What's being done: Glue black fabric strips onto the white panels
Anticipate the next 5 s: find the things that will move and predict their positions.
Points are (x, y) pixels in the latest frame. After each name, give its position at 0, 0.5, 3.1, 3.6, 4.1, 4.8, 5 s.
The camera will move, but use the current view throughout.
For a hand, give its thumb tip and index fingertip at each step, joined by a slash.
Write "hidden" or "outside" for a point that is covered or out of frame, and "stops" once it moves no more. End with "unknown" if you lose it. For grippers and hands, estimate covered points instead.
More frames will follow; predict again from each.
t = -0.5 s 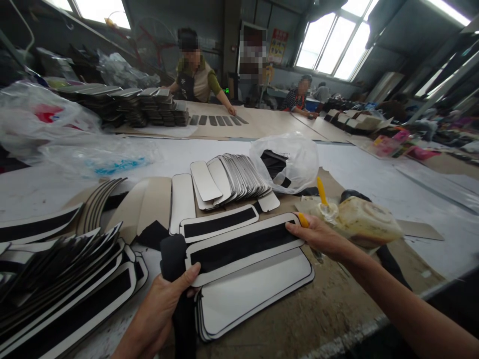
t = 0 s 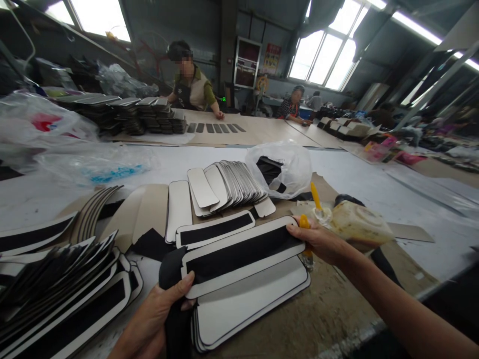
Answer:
yellow-handled glue brush: (306, 242) (297, 226) (334, 213) hidden hidden (312, 287) (326, 287)
bundle of black fabric strips: (173, 274) (172, 269) (152, 320) (158, 320) (154, 322) (159, 311) (159, 311)
white panel with black strip: (244, 255) (239, 252) (229, 241) stops
left hand: (198, 272)/(194, 283) (199, 268)/(195, 277) (189, 314)/(183, 327) (192, 309)/(190, 319) (195, 320)/(191, 304) (197, 317)/(191, 313) (197, 316)/(191, 310)
right hand: (287, 228)/(286, 234) (280, 235)/(285, 238) (327, 216)/(325, 216) unknown

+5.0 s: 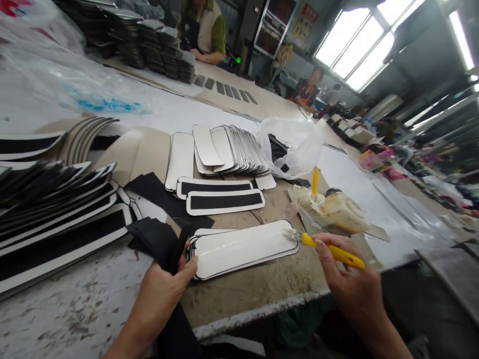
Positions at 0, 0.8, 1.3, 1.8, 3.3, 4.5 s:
yellow-handled glue brush: (323, 247) (224, 262) (258, 279) (310, 247) (289, 232) (305, 222)
bundle of black fabric strips: (161, 242) (173, 279) (191, 282) (148, 284) (173, 241) (172, 244)
white rounded panel: (245, 248) (245, 248) (245, 248) (245, 248) (245, 248) (251, 237)
black fabric strip: hidden (186, 270) (240, 262) (295, 263) (245, 245) (252, 237)
left hand: (199, 253)/(190, 249) (199, 278)/(212, 319) (220, 296)/(228, 313) (183, 275)/(181, 285) (204, 248)/(193, 252) (205, 248)/(195, 250)
right hand: (322, 246)/(318, 241) (184, 271)/(199, 274) (239, 256)/(242, 265) (285, 254)/(295, 263) (282, 232)/(287, 237) (291, 219)/(289, 219)

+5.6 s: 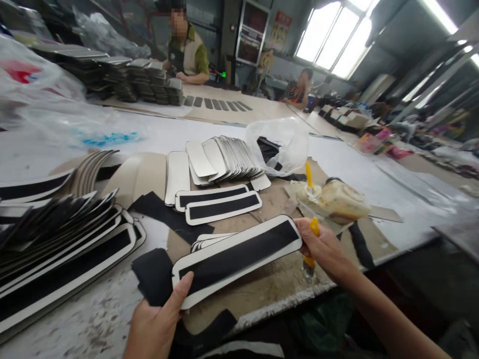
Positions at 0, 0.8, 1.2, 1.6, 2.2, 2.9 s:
yellow-handled glue brush: (311, 249) (317, 260) (313, 265) (302, 251) (294, 210) (301, 219)
bundle of black fabric strips: (155, 276) (170, 268) (171, 275) (153, 266) (146, 234) (171, 251)
white rounded panel: (238, 260) (247, 258) (257, 255) (238, 255) (230, 226) (238, 205)
black fabric strip: (238, 260) (245, 258) (258, 254) (238, 256) (231, 227) (238, 205)
left hand: (192, 273)/(187, 270) (205, 264)/(192, 260) (196, 264)/(200, 261) (187, 261)/(186, 256) (174, 220)/(171, 228) (202, 252)/(192, 254)
right hand: (299, 222)/(298, 238) (299, 230)/(301, 241) (298, 236)/(302, 246) (289, 223)/(293, 241) (273, 204)/(289, 222) (312, 201)/(292, 216)

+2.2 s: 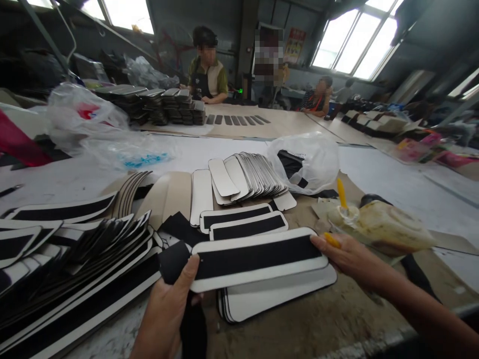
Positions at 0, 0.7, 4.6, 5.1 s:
yellow-handled glue brush: (335, 243) (352, 264) (462, 349) (465, 314)
bundle of black fabric strips: (176, 265) (198, 283) hidden hidden
white rounded panel: (259, 258) (262, 228) stops
black fabric strip: (259, 258) (262, 228) stops
black fabric strip: hidden hidden (428, 338) (460, 352)
left hand: (203, 252)/(199, 257) (230, 287)/(218, 285) unknown
right hand: (308, 235)/(327, 258) (368, 246)/(335, 256) (463, 273)/(404, 276) (473, 249)/(417, 253)

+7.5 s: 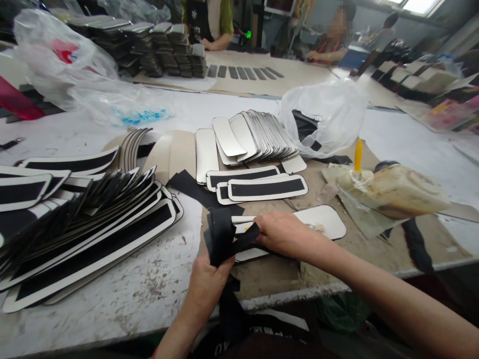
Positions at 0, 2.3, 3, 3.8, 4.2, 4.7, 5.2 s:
yellow-handled glue brush: (288, 233) (352, 214) (371, 239) (363, 246) (366, 254) (366, 232) (366, 256)
bundle of black fabric strips: (221, 235) (220, 237) (212, 232) (199, 245) (197, 244) (201, 243) (200, 236)
white rounded panel: (290, 230) (290, 230) (297, 232) (287, 239) (285, 241) (283, 244) (287, 244)
black fabric strip: (258, 239) (280, 234) (296, 232) (286, 238) (283, 239) (281, 242) (285, 243)
left hand: (234, 249)/(233, 243) (236, 249)/(228, 242) (235, 245)/(231, 240) (226, 246)/(226, 239) (228, 242)/(220, 227) (228, 242)/(221, 232) (228, 239)/(222, 228)
right hand: (252, 239)/(260, 235) (340, 208)/(340, 216) (341, 212)/(349, 221) (340, 219)/(343, 227) (355, 218)/(349, 239) (340, 223)/(351, 238) (341, 226)/(347, 238)

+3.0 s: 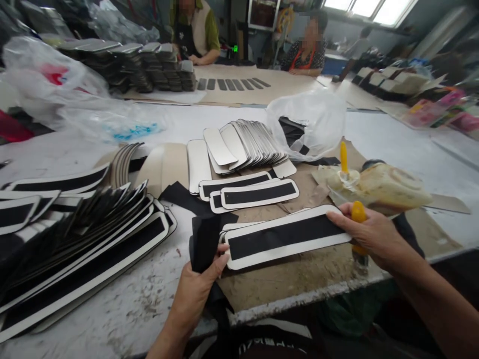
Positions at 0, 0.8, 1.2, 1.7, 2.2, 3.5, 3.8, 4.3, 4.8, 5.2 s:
yellow-handled glue brush: (359, 237) (351, 245) (354, 252) (353, 231) (355, 255) (345, 255) (350, 255) (352, 258) stops
bundle of black fabric strips: (205, 242) (191, 257) (189, 256) (193, 255) (192, 247) (190, 262) (192, 261) (188, 262) (188, 259) (194, 259)
white rounded panel: (288, 236) (277, 245) (275, 246) (275, 249) (278, 249) (276, 249) (279, 247) stops
black fabric strip: (288, 236) (277, 243) (274, 244) (273, 248) (277, 248) stops
left hand: (228, 254)/(225, 249) (218, 256)/(219, 249) (219, 252)/(213, 237) (220, 251)/(214, 242) (220, 248)/(215, 237) (218, 258)/(217, 244) (220, 254)/(219, 275) (222, 257)/(216, 275) (218, 257)/(216, 263) (217, 256)/(217, 248)
right hand: (329, 213)/(339, 221) (327, 220)/(332, 228) (340, 218)/(338, 239) (328, 224)/(340, 237) (329, 227)/(337, 238) (320, 229)/(330, 242) (325, 231)/(329, 238) (326, 234)/(336, 245) (327, 235)/(340, 248) (325, 235)/(333, 245)

